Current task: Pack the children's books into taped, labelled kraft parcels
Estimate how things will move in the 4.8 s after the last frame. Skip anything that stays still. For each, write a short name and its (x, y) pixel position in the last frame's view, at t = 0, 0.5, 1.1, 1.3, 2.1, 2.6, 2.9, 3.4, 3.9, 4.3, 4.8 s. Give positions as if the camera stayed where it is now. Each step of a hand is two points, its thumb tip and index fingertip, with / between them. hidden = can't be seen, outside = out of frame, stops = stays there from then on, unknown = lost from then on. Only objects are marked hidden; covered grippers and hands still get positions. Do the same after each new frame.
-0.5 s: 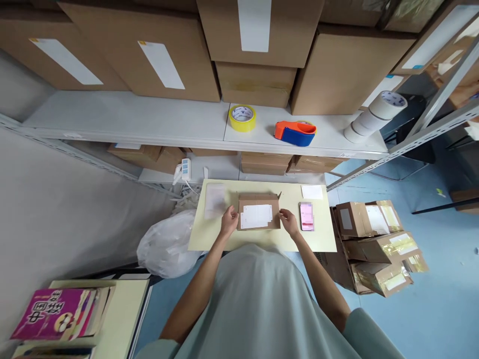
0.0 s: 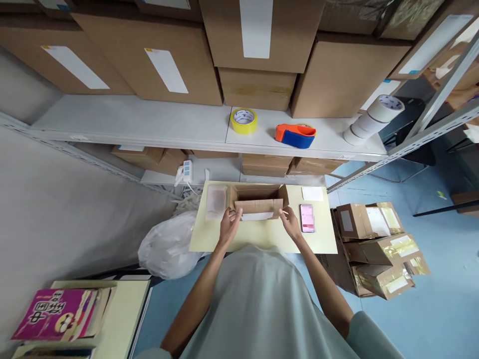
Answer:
small kraft cardboard box: (258, 202) (257, 213) (256, 221) (257, 216) (257, 213) (259, 208) stops
white padding sheet: (216, 202) (216, 202) (216, 202) (216, 202) (216, 202) (215, 200) (217, 200) (220, 191) (249, 189) (274, 198) (268, 208)
left hand: (240, 209)/(235, 207) (238, 216)/(228, 213) (239, 233)/(229, 218) (239, 233)/(230, 217) (238, 231)/(234, 214) (214, 204)/(205, 203) (217, 205)/(208, 203) (216, 199)/(214, 200) (232, 200)/(232, 198) (257, 200)/(260, 198) (257, 207)/(259, 206)
right hand: (279, 210)/(280, 208) (282, 215)/(279, 219) (275, 208)/(276, 204) (276, 196)/(276, 200) (277, 194)/(279, 199) (281, 209)/(287, 213) (285, 228)/(291, 234) (283, 213)/(287, 218) (286, 208)/(288, 209) (289, 215)/(286, 215) (292, 211)/(289, 212)

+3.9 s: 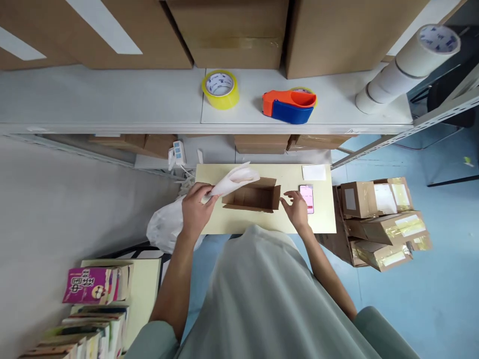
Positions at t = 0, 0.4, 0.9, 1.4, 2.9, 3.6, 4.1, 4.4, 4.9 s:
white padding sheet: (234, 181) (263, 188) (260, 196) (262, 196) hidden hidden hidden hidden hidden
left hand: (217, 193)/(216, 191) (245, 191)/(249, 188) (248, 195)/(251, 194) (249, 196)/(255, 195) (233, 198)/(234, 188) (238, 203)/(242, 200) (236, 201)/(240, 196) (238, 172)/(240, 163) (232, 151)/(233, 135)
right hand: (280, 195)/(283, 196) (284, 201)/(282, 201) (288, 197)/(284, 197) (288, 198)/(285, 198) (275, 200)/(274, 189) (277, 199)/(278, 200) (276, 201)/(276, 200) (285, 155)/(285, 146) (281, 119)/(289, 104)

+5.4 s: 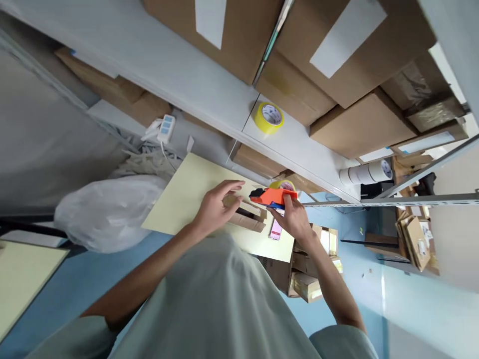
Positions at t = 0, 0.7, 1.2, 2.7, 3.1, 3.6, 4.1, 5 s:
small kraft cardboard box: (247, 213) (247, 213) (247, 213) (232, 210) (233, 211) (239, 214) (241, 217) (237, 219)
orange and blue tape dispenser: (274, 196) (245, 217) (231, 231) (236, 212) (236, 215) (236, 220) (258, 225) (260, 221)
left hand: (241, 196)/(246, 185) (220, 212)/(220, 211) (214, 216)/(214, 222) (217, 211)/(216, 199) (227, 217)/(227, 197) (228, 218)/(235, 207) (226, 222)/(231, 210) (243, 233)/(238, 205)
right hand: (267, 208)/(276, 196) (242, 233)/(249, 217) (225, 236)/(241, 235) (232, 212)/(250, 218) (231, 216)/(250, 223) (233, 220)/(249, 227) (251, 225)/(269, 232) (256, 221)/(259, 219)

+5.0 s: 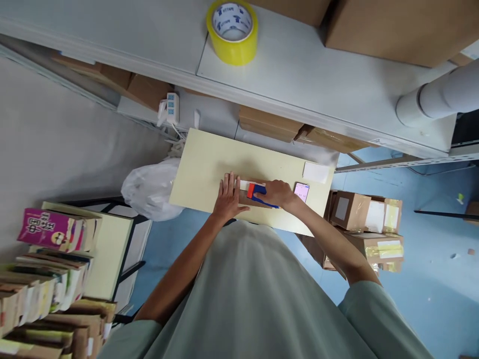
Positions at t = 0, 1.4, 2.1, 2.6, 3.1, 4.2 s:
small kraft cardboard box: (243, 192) (251, 191) (251, 191) (225, 168) (220, 173) (220, 172)
orange and blue tape dispenser: (263, 194) (290, 201) (284, 192) (255, 182) (249, 202) (259, 201)
left hand: (250, 206)/(239, 177) (254, 205)/(242, 177) (236, 187)/(228, 184) (198, 176)/(197, 170) (191, 182)/(187, 165) (234, 180)/(234, 166)
right hand: (256, 195)/(264, 191) (283, 204)/(288, 206) (282, 190)/(283, 199) (255, 179)/(252, 186) (243, 204)/(253, 203) (254, 211)/(261, 200)

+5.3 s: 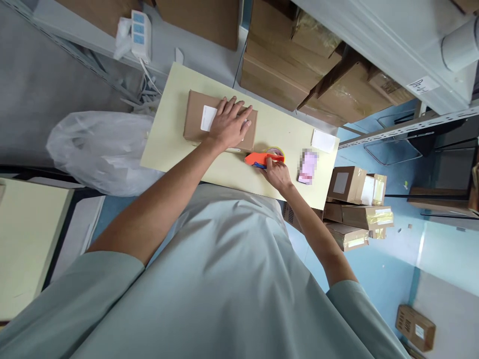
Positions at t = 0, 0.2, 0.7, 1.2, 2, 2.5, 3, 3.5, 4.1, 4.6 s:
small kraft cardboard box: (220, 122) (220, 121) (220, 126) (220, 128) (217, 126) (213, 129) (208, 127) (211, 127) (208, 127) (217, 128)
orange and blue tape dispenser: (265, 160) (264, 160) (262, 164) (244, 171) (272, 145) (261, 152) (228, 161) (265, 148) (257, 146) (235, 170)
left hand: (250, 124)/(252, 106) (250, 124)/(253, 107) (250, 124)/(253, 114) (252, 136)/(256, 134) (247, 139)/(253, 138) (229, 105)/(223, 92) (242, 127)/(246, 123) (243, 128)/(246, 124) (234, 106)/(225, 95) (249, 142)/(250, 138)
right hand: (259, 167)/(266, 159) (258, 168)/(266, 160) (255, 172)/(263, 165) (249, 176)/(244, 173) (269, 151)/(273, 146) (261, 159)/(262, 152) (224, 168)/(219, 167) (264, 153)/(265, 150) (261, 152)/(258, 148) (238, 175)/(232, 174)

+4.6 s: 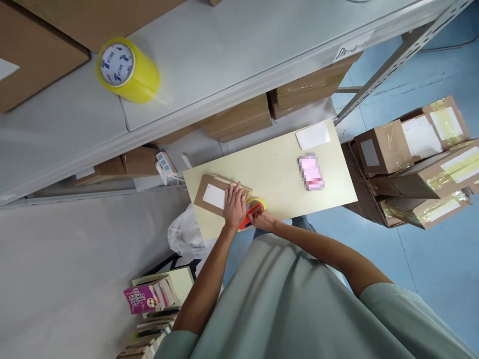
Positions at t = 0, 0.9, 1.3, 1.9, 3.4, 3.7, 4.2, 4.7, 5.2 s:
small kraft cardboard box: (222, 197) (225, 197) (227, 197) (227, 196) (228, 207) stops
orange and blue tape dispenser: (252, 212) (273, 188) (271, 187) (268, 176) (266, 201) (266, 201) (274, 191) (272, 185) (268, 177)
left hand: (243, 197)/(245, 188) (249, 204)/(252, 196) (250, 208)/(255, 200) (251, 209)/(256, 200) (247, 197)/(246, 184) (247, 197)/(246, 184) (242, 186)/(230, 172) (240, 186)/(228, 173) (240, 187)/(226, 174)
right hand: (256, 216)/(253, 215) (274, 195)/(273, 186) (275, 189)/(271, 186) (268, 184)/(269, 175) (273, 203)/(267, 199) (270, 206)/(267, 200) (272, 200)/(272, 191) unknown

